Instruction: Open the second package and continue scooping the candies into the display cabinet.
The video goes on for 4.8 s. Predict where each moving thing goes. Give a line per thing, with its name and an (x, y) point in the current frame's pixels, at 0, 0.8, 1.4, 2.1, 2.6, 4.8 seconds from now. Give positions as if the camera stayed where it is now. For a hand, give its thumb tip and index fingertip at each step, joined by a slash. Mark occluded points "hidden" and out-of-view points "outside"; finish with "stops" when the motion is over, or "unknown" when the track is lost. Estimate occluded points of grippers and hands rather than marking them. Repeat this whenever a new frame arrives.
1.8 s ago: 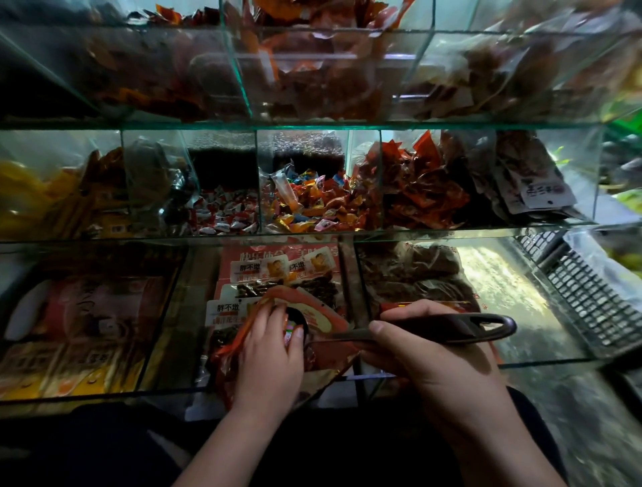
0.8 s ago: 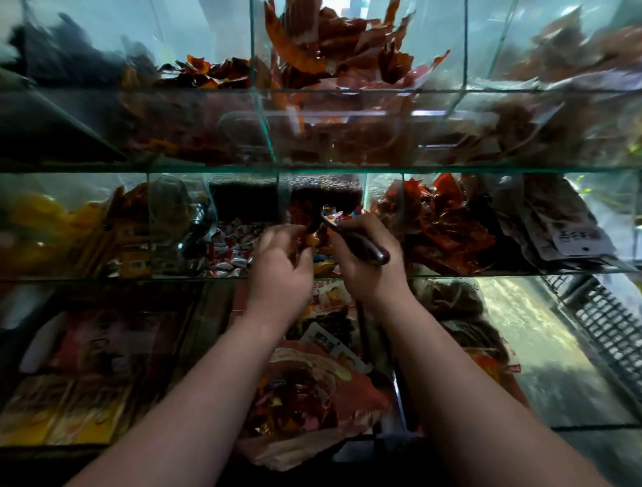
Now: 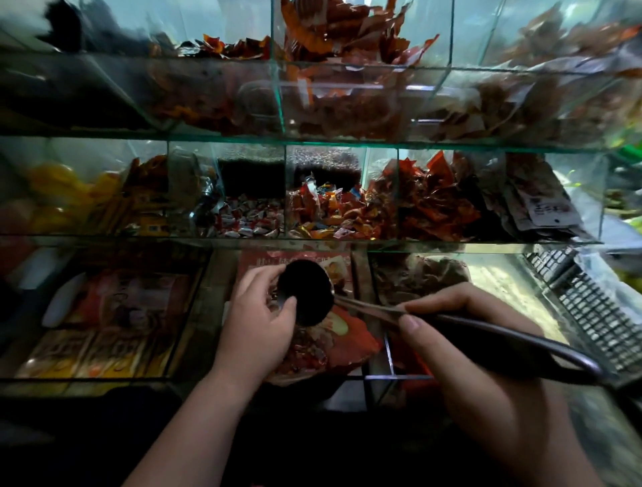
metal ladle with dark handle: (411, 320) (334, 337) (296, 329) (304, 339) (362, 329) (366, 321)
red and clear plastic candy bag: (311, 343) (291, 341) (281, 326) (286, 327) (293, 330) (293, 330)
left hand: (292, 293)/(288, 266) (265, 313)/(266, 307) (249, 313)/(250, 313) (249, 318)/(252, 316) (268, 316)/(271, 300) (244, 311)/(241, 295)
right hand: (398, 338)/(398, 361) (326, 346)/(326, 340) (290, 320)/(290, 330) (294, 340)/(293, 341) (371, 313)/(370, 316) (358, 317)/(353, 315)

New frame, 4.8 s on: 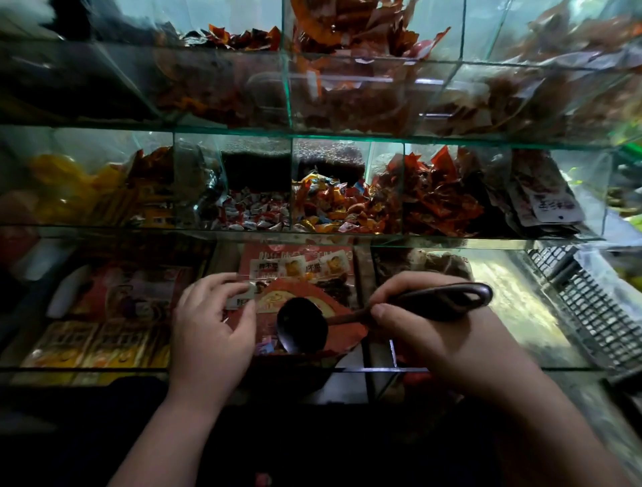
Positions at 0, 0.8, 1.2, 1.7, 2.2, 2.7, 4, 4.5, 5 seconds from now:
metal ladle with dark handle: (376, 313) (302, 325) (334, 304) (345, 319) (333, 316) (377, 313) (389, 191) (358, 192) (449, 281)
red and clear plastic candy bag: (296, 326) (283, 319) (300, 305) (320, 319) (313, 322) (318, 317) (321, 329) stops
left hand: (251, 303)/(248, 287) (246, 323)/(250, 316) (273, 291)/(279, 281) (278, 305)/(286, 303) (270, 304)/(274, 302) (325, 315)/(320, 296) (313, 206)/(304, 193) (315, 215)/(300, 196) (339, 285)/(341, 272)
right hand: (368, 309)/(363, 307) (295, 328)/(299, 327) (332, 295)/(333, 298) (348, 312)/(345, 318) (335, 309)/(332, 307) (384, 303)/(378, 303) (397, 183)/(396, 183) (357, 202)/(357, 193) (426, 266)/(410, 274)

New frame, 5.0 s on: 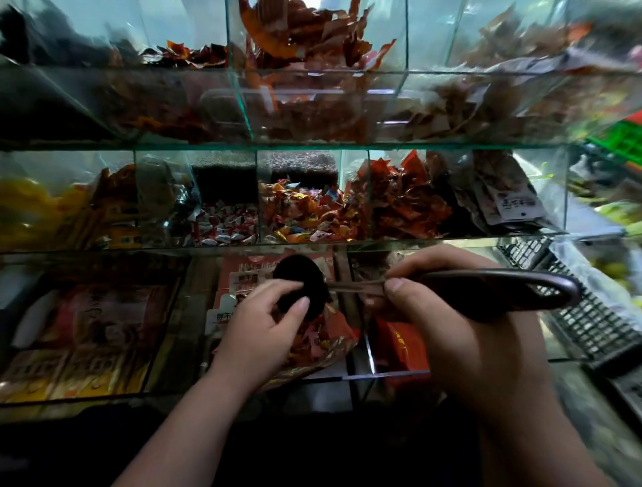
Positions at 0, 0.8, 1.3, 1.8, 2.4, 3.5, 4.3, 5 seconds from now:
metal ladle with dark handle: (406, 287) (304, 344) (305, 339) (318, 335) (335, 330) (300, 342) (368, 328) (405, 272)
red and clear plastic candy bag: (306, 343) (287, 334) (283, 333) (285, 340) (285, 339) (278, 329) (291, 334) (289, 344)
left hand: (304, 297)/(308, 283) (242, 328)/(249, 323) (248, 326)/(255, 321) (241, 328)/(246, 322) (233, 318)/(237, 314) (235, 310)/(241, 310) (290, 320)/(277, 295) (311, 242)/(309, 229)
right hand: (384, 274)/(369, 282) (304, 356)/(294, 350) (301, 346)/(296, 345) (316, 328)/(312, 327) (347, 312)/(341, 319) (292, 338)/(288, 345) (375, 313)/(371, 316) (419, 269)/(416, 261)

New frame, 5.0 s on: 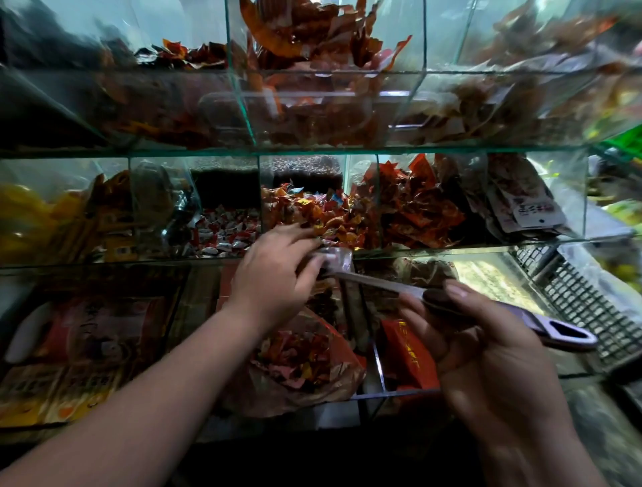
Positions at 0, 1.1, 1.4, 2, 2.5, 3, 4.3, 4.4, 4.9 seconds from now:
metal ladle with dark handle: (426, 295) (412, 339) (406, 356) (309, 357) (328, 352) (372, 353) (358, 188) (346, 197) (371, 261)
red and clear plastic candy bag: (296, 363) (296, 363) (296, 363) (280, 352) (280, 358) (293, 358) (301, 366) stops
left hand: (319, 256)/(316, 240) (303, 256)/(288, 225) (271, 322)/(277, 310) (240, 348)/(246, 334) (229, 343)/(235, 328) (302, 343)/(285, 317) (294, 255)/(284, 222) (296, 258)/(286, 224) (311, 245)/(289, 208)

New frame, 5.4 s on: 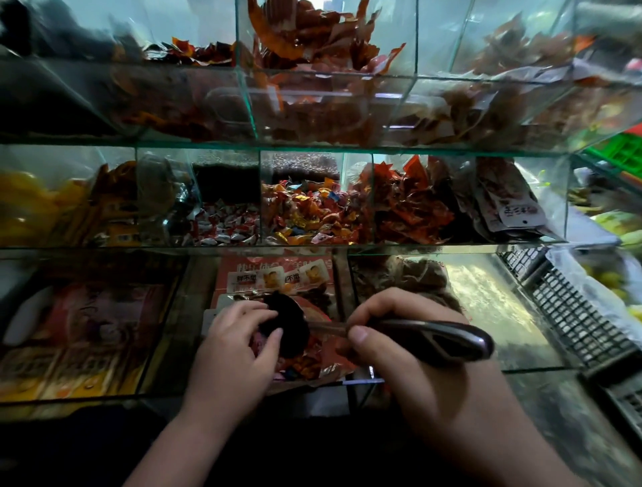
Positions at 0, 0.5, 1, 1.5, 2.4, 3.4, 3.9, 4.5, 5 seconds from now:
metal ladle with dark handle: (361, 331) (298, 334) (305, 344) (347, 341) (397, 293) (393, 302) (293, 340) (302, 346) (341, 344)
red and clear plastic candy bag: (299, 351) (281, 342) (280, 347) (290, 346) (290, 346) (290, 346) (268, 350) (276, 355) (286, 354)
left hand: (277, 334)/(277, 314) (237, 319)/(243, 319) (232, 314)/(240, 313) (258, 331)/(269, 316) (294, 273)/(286, 246) (258, 279)/(242, 248) (229, 326)/(237, 322) (229, 333)/(241, 324) (224, 318)/(209, 296)
right hand: (345, 332)/(348, 341) (287, 343)/(285, 338) (303, 335)/(302, 338) (358, 321)/(353, 325) (435, 282)/(410, 286) (331, 362)/(363, 348) (287, 356)/(281, 350) (306, 338)/(304, 338) (364, 325)/(357, 332)

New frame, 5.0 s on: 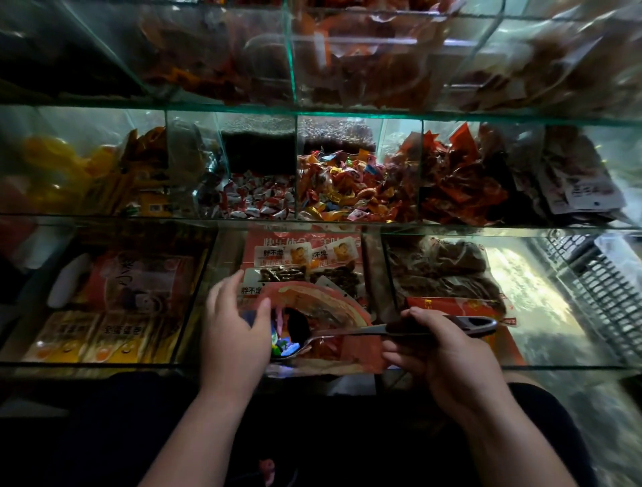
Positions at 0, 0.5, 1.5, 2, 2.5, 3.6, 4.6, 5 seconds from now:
metal ladle with dark handle: (381, 329) (458, 318) (463, 213) (421, 274) (377, 340) (367, 325) (473, 273) (409, 185)
red and clear plastic candy bag: (317, 329) (317, 329) (317, 329) (317, 329) (308, 341) (312, 333) stops
left hand: (258, 295)/(243, 271) (336, 303)/(310, 264) (379, 199)/(376, 185) (330, 247)/(291, 206) (260, 308)/(267, 300) (246, 311)/(244, 298) (345, 246)/(335, 223) (325, 184)/(306, 163)
right hand: (408, 311)/(399, 318) (499, 309)/(469, 313) (454, 245)/(449, 232) unknown

